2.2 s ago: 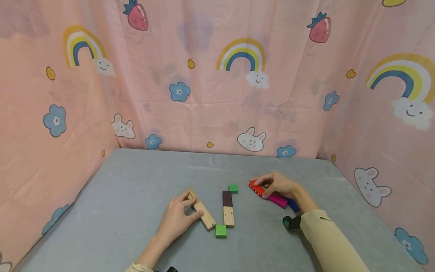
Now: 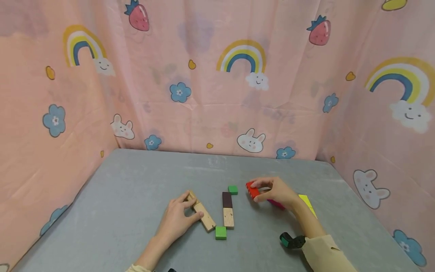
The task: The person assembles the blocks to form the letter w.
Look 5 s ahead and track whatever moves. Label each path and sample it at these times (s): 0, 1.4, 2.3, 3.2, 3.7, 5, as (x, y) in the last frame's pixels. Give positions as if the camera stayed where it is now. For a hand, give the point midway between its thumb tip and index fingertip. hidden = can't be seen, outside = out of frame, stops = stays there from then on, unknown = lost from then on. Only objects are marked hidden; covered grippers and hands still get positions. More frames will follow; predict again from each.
orange-red rectangular block: (253, 191) (245, 200) stops
right hand: (257, 191) (252, 204) (251, 202) (252, 202) (252, 203) (284, 195)

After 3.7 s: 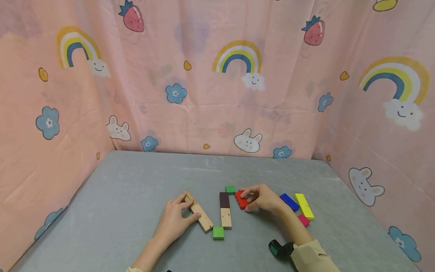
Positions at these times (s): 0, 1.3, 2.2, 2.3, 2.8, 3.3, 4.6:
magenta rectangular block: (274, 202) (274, 202) (275, 201) (275, 201) (274, 203) (274, 204) (256, 208)
right hand: (249, 202) (281, 194) (281, 204) (281, 204) (280, 204) (279, 202) (258, 206)

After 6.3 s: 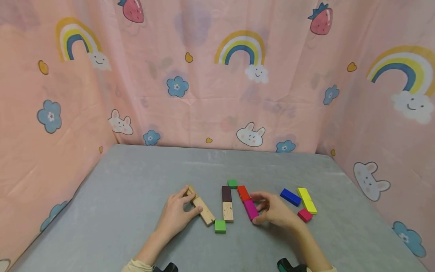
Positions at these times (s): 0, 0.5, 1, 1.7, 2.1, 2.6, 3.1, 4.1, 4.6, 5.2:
red square block: (305, 215) (305, 215) (305, 215) (305, 215) (305, 216) (305, 216) (305, 216) (299, 212) (281, 213) (268, 224)
right hand: (256, 207) (255, 207) (272, 207) (308, 214) (308, 214) (307, 214) (306, 214) (301, 210) (285, 214) (273, 223)

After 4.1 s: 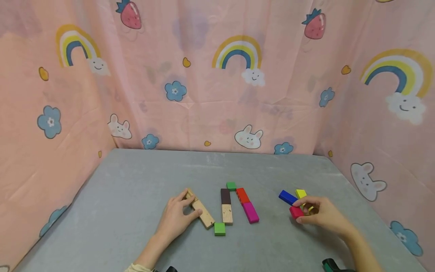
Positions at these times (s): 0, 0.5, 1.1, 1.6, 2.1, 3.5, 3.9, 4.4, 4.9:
red square block: (297, 213) (280, 214) (267, 226) stops
right hand: (300, 211) (284, 215) (272, 224) (271, 225) (271, 225) (273, 224) (288, 205) (313, 194) (308, 202)

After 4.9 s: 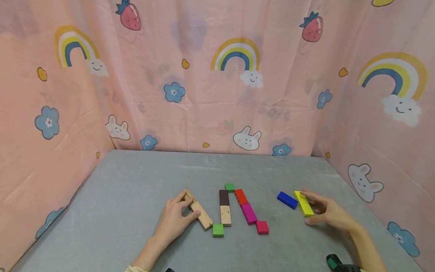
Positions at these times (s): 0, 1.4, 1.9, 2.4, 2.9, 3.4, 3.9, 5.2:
long yellow block: (304, 203) (304, 204) (304, 199) (296, 198) (279, 204) (271, 206) (269, 208) (268, 210)
right hand: (306, 203) (306, 201) (307, 196) (299, 195) (282, 200) (273, 202) (270, 205) (274, 207)

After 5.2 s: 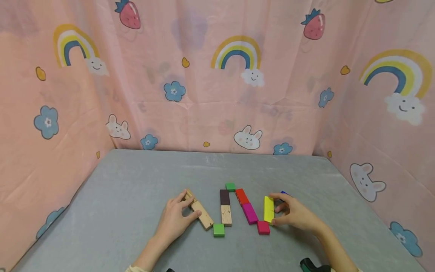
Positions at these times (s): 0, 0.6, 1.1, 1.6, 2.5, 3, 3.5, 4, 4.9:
blue rectangular block: (284, 193) (284, 193) (284, 193) (287, 204) (286, 205) (286, 204) (286, 203) (285, 201) (277, 189)
right hand: (275, 207) (288, 195) (293, 196) (291, 203) (291, 206) (291, 205) (291, 203) (290, 201) (282, 188)

